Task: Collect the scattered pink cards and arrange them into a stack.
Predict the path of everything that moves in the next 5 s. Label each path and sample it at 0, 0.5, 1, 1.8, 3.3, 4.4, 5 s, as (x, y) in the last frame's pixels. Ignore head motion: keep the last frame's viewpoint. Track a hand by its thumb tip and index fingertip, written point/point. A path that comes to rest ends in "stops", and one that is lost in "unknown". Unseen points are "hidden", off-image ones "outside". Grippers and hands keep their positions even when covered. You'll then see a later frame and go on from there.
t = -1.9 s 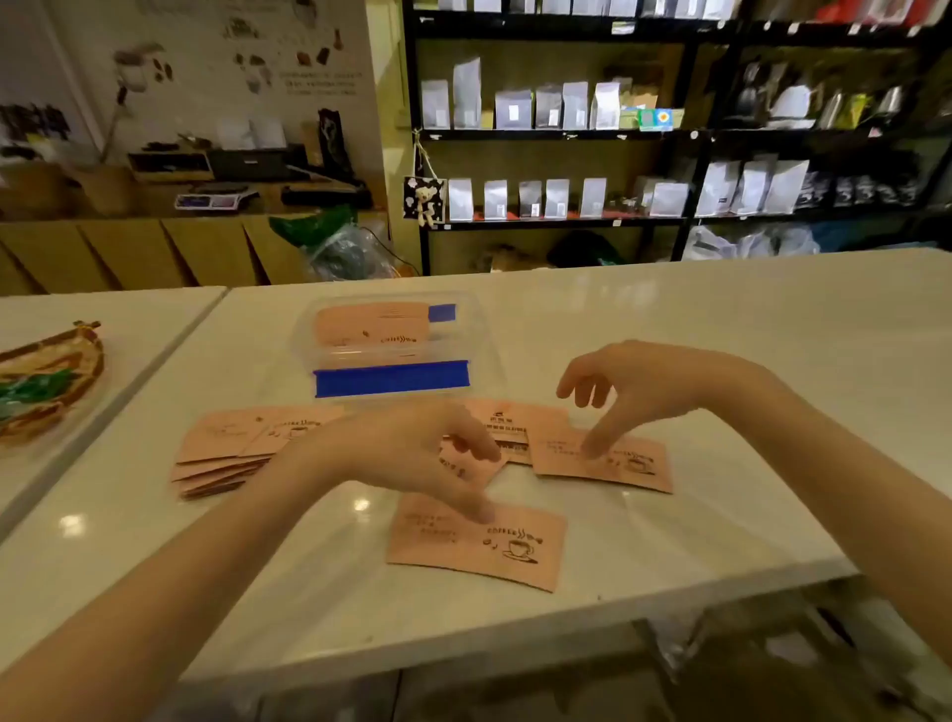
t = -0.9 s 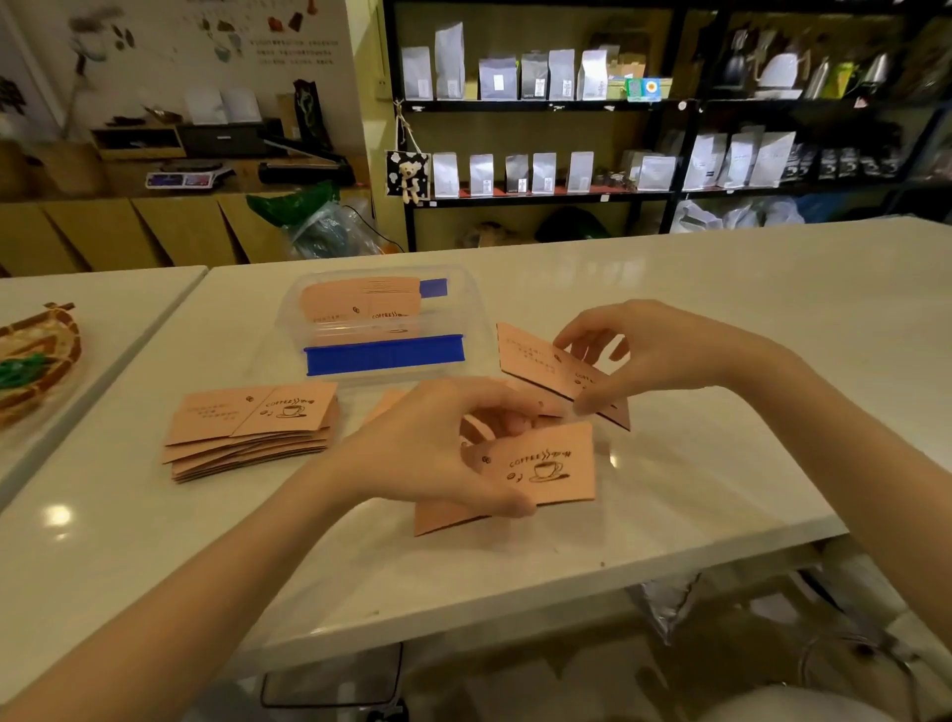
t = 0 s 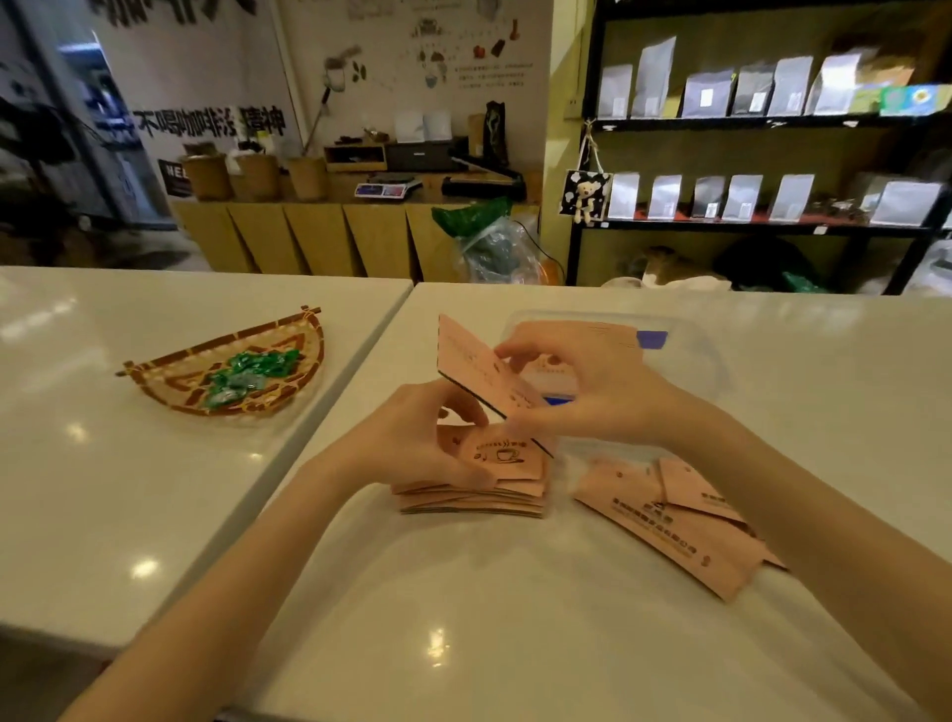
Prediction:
pink card with coffee cup print: (492, 381) (470, 447) (561, 465) (561, 465) hidden hidden hidden
pink card with logo and text: (669, 527) (669, 527) (669, 527) (684, 533) (460, 457) hidden hidden
pink card with logo and text: (705, 490) (705, 490) (705, 490) (732, 497) (478, 423) (475, 439) (475, 439)
pink card with logo and text: (799, 561) (799, 561) (799, 561) (799, 561) (799, 561) (799, 561) (753, 530)
left hand: (501, 479)/(497, 398) (451, 471)/(452, 383) (606, 500)/(615, 416) (662, 562)/(663, 474) (455, 484)/(454, 399) (744, 532)/(744, 443) (730, 548)/(707, 473)
right hand: (491, 416)/(477, 349) (475, 470)/(467, 415) (606, 445)/(590, 392) (760, 541)/(747, 480) (491, 459)/(487, 398) (740, 492)/(724, 432) (770, 572)/(765, 501)

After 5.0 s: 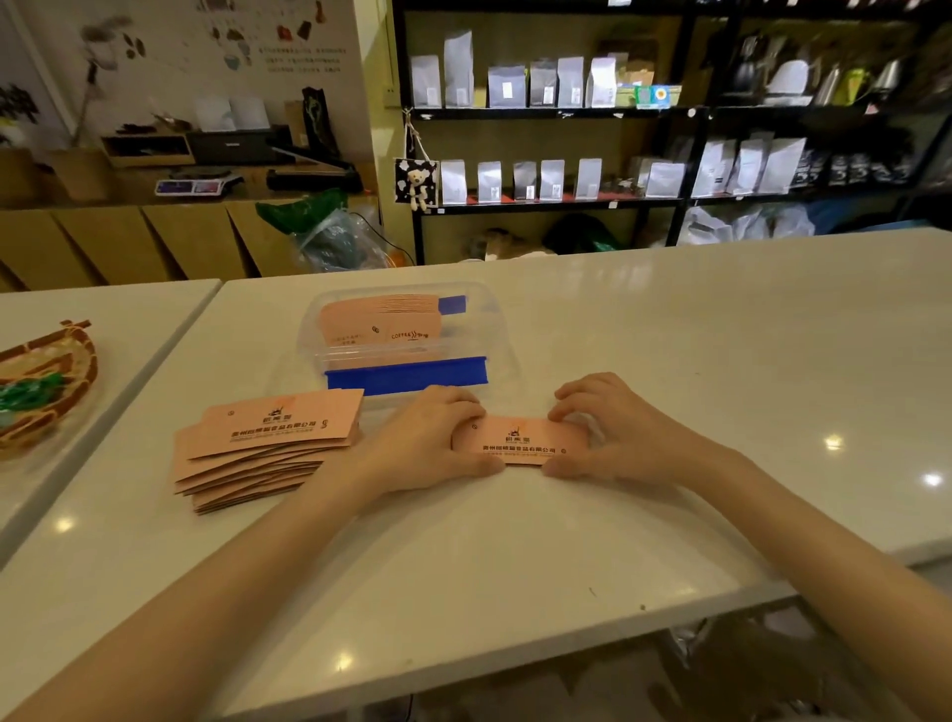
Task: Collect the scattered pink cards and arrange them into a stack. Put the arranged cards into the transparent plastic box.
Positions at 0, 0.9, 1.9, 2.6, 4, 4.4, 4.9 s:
pink card with logo and text: (521, 441) (336, 394) (289, 438) (295, 453) hidden hidden hidden
stack of pink cards: (265, 451) (265, 451) (268, 448) (272, 452) (433, 421) (429, 421) (432, 413)
left hand: (511, 461)/(498, 407) (308, 421)/(299, 358) (254, 428)/(270, 402) (248, 465)/(267, 448) (420, 451)/(417, 389) (402, 459)/(398, 387) (429, 447)/(419, 373)
right hand: (539, 471)/(540, 419) (350, 415)/(348, 360) (288, 424)/(276, 390) (292, 453)/(296, 422) (453, 444)/(446, 385) (479, 456)/(460, 386) (453, 455)/(459, 346)

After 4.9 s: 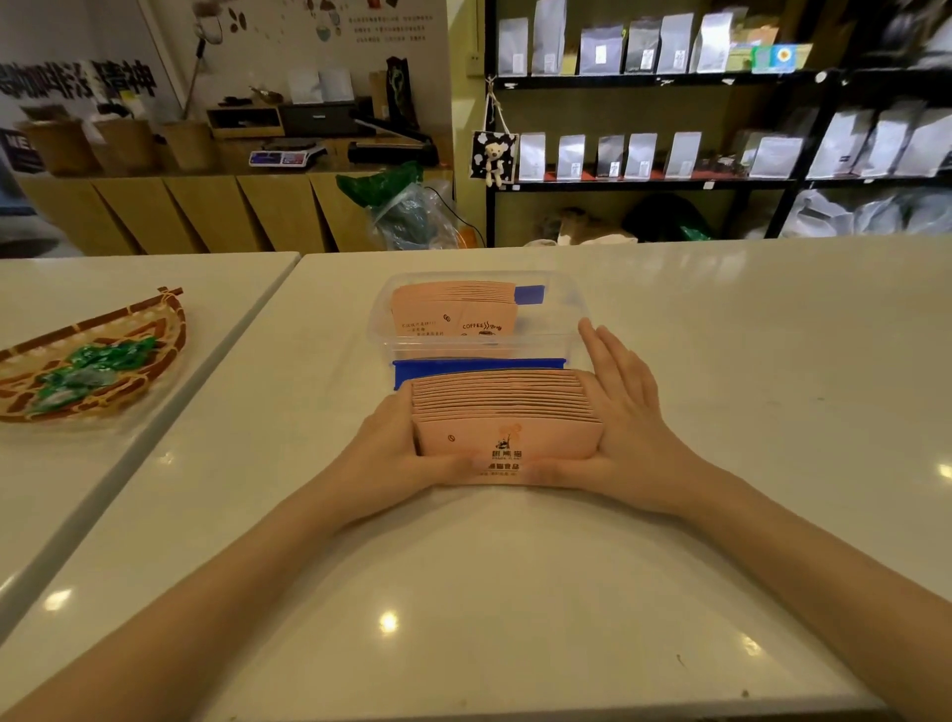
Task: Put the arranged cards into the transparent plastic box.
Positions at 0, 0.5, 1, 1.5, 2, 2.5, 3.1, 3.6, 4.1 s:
stack of pink cards: (506, 426) (505, 423) (509, 422) (509, 425) (501, 411) (449, 277) (456, 327) stops
left hand: (497, 459)/(494, 377) (496, 464)/(479, 378) (498, 451)/(485, 381) (488, 467)/(476, 382) (474, 441)/(482, 379) (410, 283)/(417, 246) (419, 340)/(420, 318) (409, 338)/(413, 312) (406, 337)/(413, 307)
right hand: (523, 472)/(537, 346) (531, 461)/(537, 374) (532, 455)/(532, 391) (542, 461)/(542, 392) (532, 437)/(524, 381) (479, 281)/(483, 257) (477, 331)/(483, 310) (479, 334)/(476, 302) (487, 333)/(485, 305)

